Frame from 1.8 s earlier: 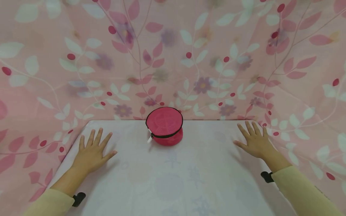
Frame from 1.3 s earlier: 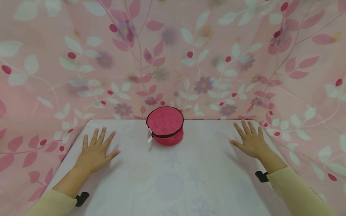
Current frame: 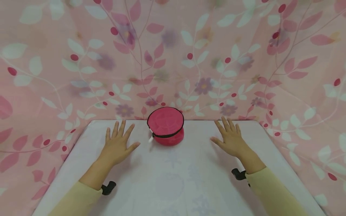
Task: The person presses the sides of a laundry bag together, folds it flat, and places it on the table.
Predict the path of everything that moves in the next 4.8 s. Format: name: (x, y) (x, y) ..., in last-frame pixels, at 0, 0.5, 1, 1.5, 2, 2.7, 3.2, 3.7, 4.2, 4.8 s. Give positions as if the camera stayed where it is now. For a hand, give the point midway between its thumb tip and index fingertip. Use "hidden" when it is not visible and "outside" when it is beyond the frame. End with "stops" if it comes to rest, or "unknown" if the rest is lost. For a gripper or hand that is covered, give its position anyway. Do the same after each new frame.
left hand: (134, 134) (140, 131) (147, 127) (148, 124) (148, 121) (149, 118) (152, 119) (156, 122) (157, 121) (160, 124)
right hand: (213, 130) (205, 128) unknown

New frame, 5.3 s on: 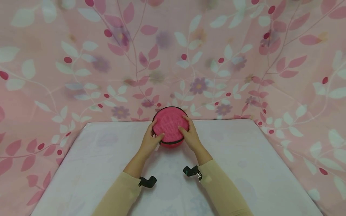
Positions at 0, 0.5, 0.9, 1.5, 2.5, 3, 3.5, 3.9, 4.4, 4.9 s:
round pink mesh laundry bag: (170, 127) (172, 126) (171, 127) (169, 128) (168, 129) (170, 129) (167, 130) (166, 131) (166, 134) (168, 134)
right hand: (179, 121) (181, 120) (180, 122) (178, 124) (177, 125) (179, 123) (177, 124) (176, 126) stops

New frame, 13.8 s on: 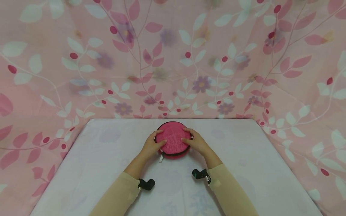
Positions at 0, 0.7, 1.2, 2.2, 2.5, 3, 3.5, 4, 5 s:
right hand: (181, 134) (181, 134) (181, 133) (180, 135) (180, 135) (180, 135) (180, 136) (178, 137) (174, 138)

